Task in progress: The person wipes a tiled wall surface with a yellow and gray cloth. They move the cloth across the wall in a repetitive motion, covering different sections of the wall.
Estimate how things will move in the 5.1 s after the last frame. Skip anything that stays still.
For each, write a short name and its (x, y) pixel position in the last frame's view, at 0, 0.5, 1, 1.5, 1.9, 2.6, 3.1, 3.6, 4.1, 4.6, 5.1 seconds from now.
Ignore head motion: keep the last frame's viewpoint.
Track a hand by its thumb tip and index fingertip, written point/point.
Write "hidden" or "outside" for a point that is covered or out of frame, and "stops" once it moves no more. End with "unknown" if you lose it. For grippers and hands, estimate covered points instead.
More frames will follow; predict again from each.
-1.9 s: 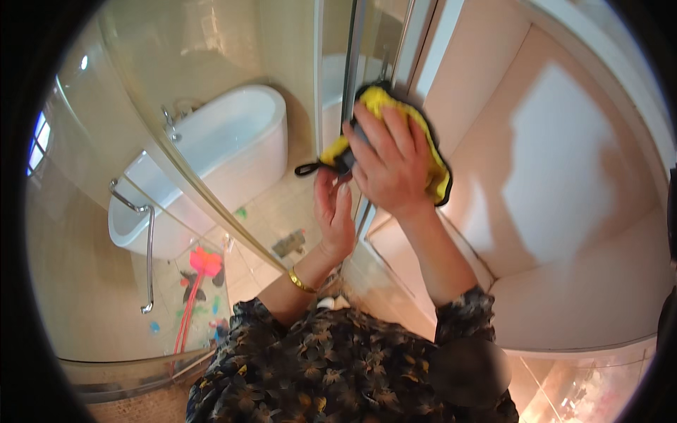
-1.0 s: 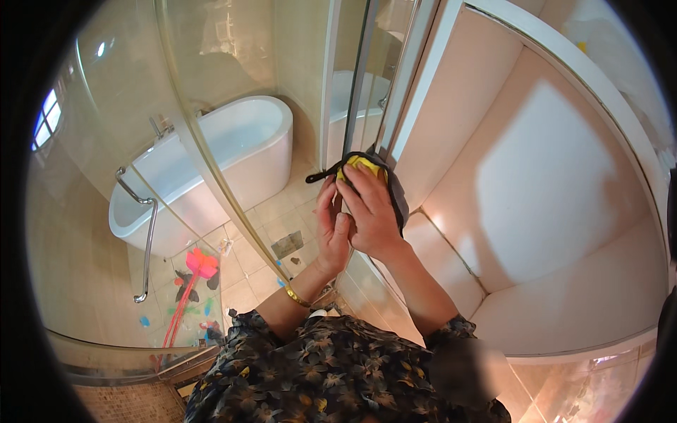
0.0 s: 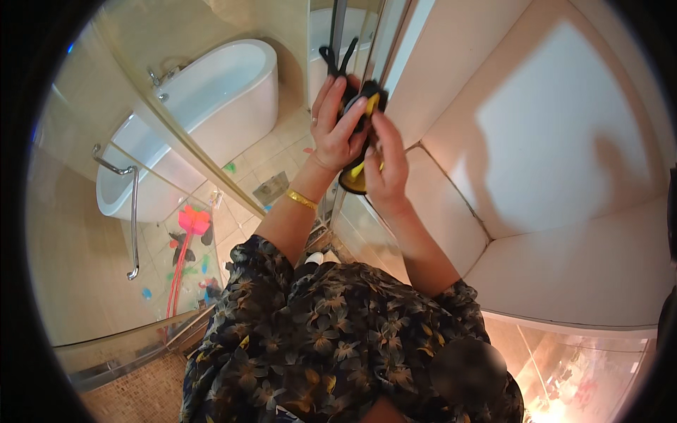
yellow and gray cloth: (362, 122) (355, 139) (353, 150) (349, 161) (359, 188) (365, 221) (329, 196) (306, 185) (309, 206) (353, 227) (375, 232)
left hand: (365, 114)/(365, 98) (361, 138)/(357, 122) (360, 148)/(355, 130) (351, 157)/(352, 142) (362, 186)/(345, 172) (356, 206)/(367, 201) (312, 172)/(334, 167) (267, 180)/(264, 166) (291, 211)/(285, 194) (344, 216)/(339, 205) (383, 250)/(382, 235)
right hand: (374, 146)/(376, 116) (369, 158)/(368, 133) (369, 163)/(366, 143) (356, 175)/(360, 149) (382, 218)/(381, 203) (397, 229)/(396, 215) (338, 185)/(338, 165) (306, 183)/(321, 161) (311, 210)/(317, 188) (403, 261)/(407, 248) (414, 259)/(422, 248)

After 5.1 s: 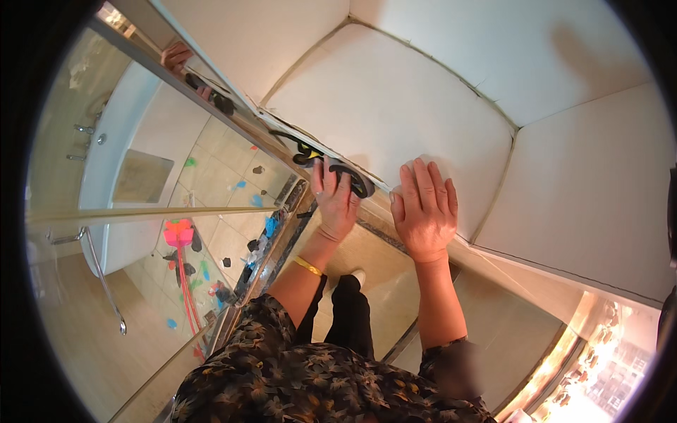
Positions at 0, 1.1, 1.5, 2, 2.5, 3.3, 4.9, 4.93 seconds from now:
yellow and gray cloth: (334, 169) (351, 154) (339, 139) (332, 126) (336, 129) (356, 150) (418, 212) (402, 207)
left hand: (356, 190)/(346, 169) (358, 161)/(336, 145) (350, 145)/(322, 130) (323, 124)/(308, 109) (312, 124)/(309, 109) (318, 141)/(321, 131) (341, 167)/(334, 158) (341, 167)/(334, 158)
right hand: (401, 190)/(407, 169) (410, 179)/(421, 177) (373, 193)/(366, 193) (318, 136)/(304, 127) (332, 133)/(322, 121) (351, 155)/(343, 145) (414, 211)/(407, 202) (405, 211)/(398, 203)

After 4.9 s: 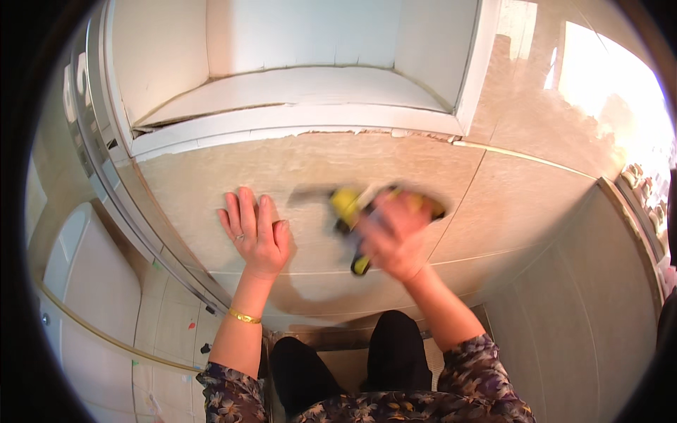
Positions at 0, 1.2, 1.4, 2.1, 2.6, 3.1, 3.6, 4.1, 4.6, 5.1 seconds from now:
yellow and gray cloth: (379, 220) (404, 253) (431, 200) (348, 253) (323, 281) (315, 254) (318, 243) (312, 256) (277, 265) (226, 268)
left hand: (276, 220)/(261, 195) (281, 222)/(261, 196) (283, 227)/(261, 201) (270, 240)/(254, 220) (321, 270)/(299, 238) (347, 264)/(347, 238) (348, 251)/(348, 223) (318, 260)/(324, 245) (293, 273)/(278, 257) (245, 271)/(211, 264)
right hand: (386, 227)/(370, 214) (397, 264)/(386, 256) (414, 215)/(415, 190) (344, 263)/(326, 255) (332, 280)/(317, 237) (370, 196)/(352, 189) (376, 201)/(359, 194) (373, 196)/(356, 191) (369, 189)/(349, 181) (368, 181)/(347, 174)

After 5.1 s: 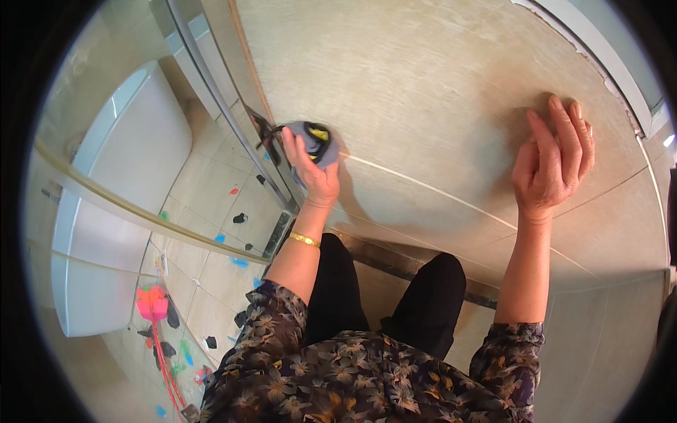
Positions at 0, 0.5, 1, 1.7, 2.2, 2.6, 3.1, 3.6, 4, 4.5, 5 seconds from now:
yellow and gray cloth: (312, 148) (314, 152) (310, 170) (334, 207) (336, 212) (414, 242) (401, 235) (443, 189) (469, 201) (525, 187) (607, 166)
left hand: (333, 158)/(296, 139) (332, 160)/(298, 138) (331, 173)/(294, 165) (312, 189)/(302, 197) (311, 195)/(321, 191) (370, 212)/(384, 210) (362, 205)/(373, 202) (469, 205)/(453, 176) (472, 233)/(473, 186) (492, 165)/(506, 143) (490, 163)/(506, 142)
right hand: (543, 137)/(529, 116) (542, 141)/(526, 117) (554, 120)/(533, 98) (559, 116)/(540, 97) (558, 110)/(542, 92) (553, 111)/(543, 98) (533, 104)/(528, 102) (511, 193)/(512, 179) (478, 201)/(488, 185) (521, 182)/(527, 165) (599, 153)/(616, 140)

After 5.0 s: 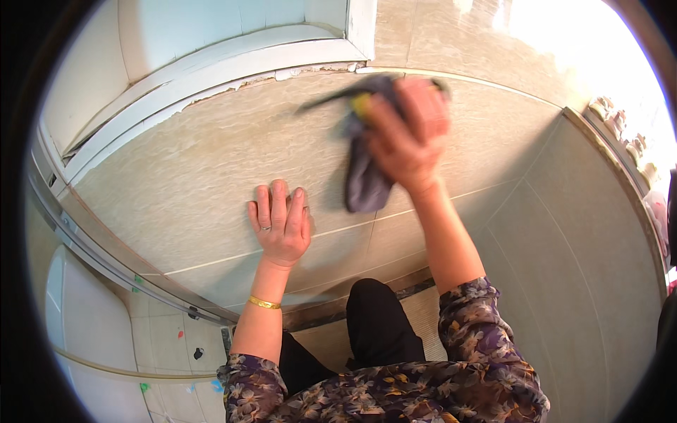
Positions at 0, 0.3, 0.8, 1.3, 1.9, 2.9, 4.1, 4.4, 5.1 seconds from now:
yellow and gray cloth: (383, 132) (365, 140) (370, 207) (385, 216) (415, 215) (371, 167) (389, 252) (367, 241) (328, 294)
left hand: (301, 209)/(296, 189) (300, 212)/(294, 191) (300, 213)/(294, 193) (301, 213)/(296, 193) (301, 212)/(296, 193) (296, 215)/(290, 196) (340, 235)/(341, 219) (337, 240)/(348, 225) (339, 238)/(352, 228)
right hand: (373, 127)/(370, 106) (354, 131)/(367, 98) (365, 205)/(360, 201) (378, 214)/(379, 207) (421, 208)/(432, 191) (366, 167)/(358, 158) (401, 242)/(422, 235) (361, 244)/(374, 231) (340, 278)/(334, 278)

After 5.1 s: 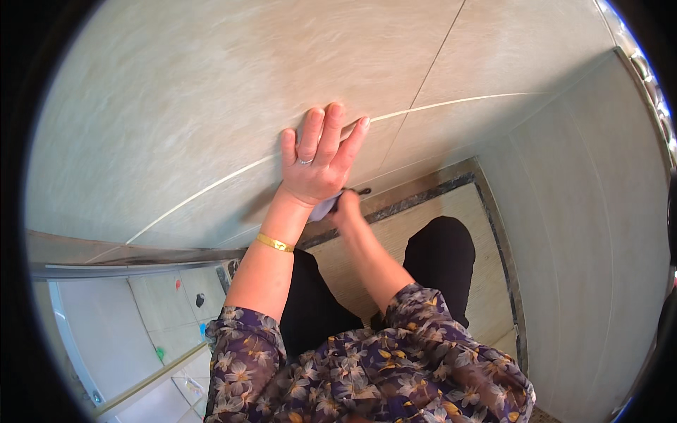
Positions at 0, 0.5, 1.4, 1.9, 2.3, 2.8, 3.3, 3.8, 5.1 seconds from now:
yellow and gray cloth: (330, 203) (374, 186) (439, 127) (433, 134) (466, 114) (467, 106) (484, 95) (503, 61) (493, 94)
left hand: (339, 136)/(360, 119) (351, 139)/(368, 121) (353, 143)/(368, 125) (349, 147)/(361, 129) (334, 143)/(349, 128) (441, 109)/(463, 90) (452, 90)/(479, 74) (442, 92)/(475, 81) (442, 93)/(465, 76)
right hand: (343, 183)/(335, 183) (383, 169)/(386, 164) (459, 106)/(489, 105) (451, 111)/(480, 108) (475, 93)/(503, 88) (466, 87)/(496, 77) (475, 87)/(498, 72) (494, 53)/(512, 36) (495, 81)/(518, 73)

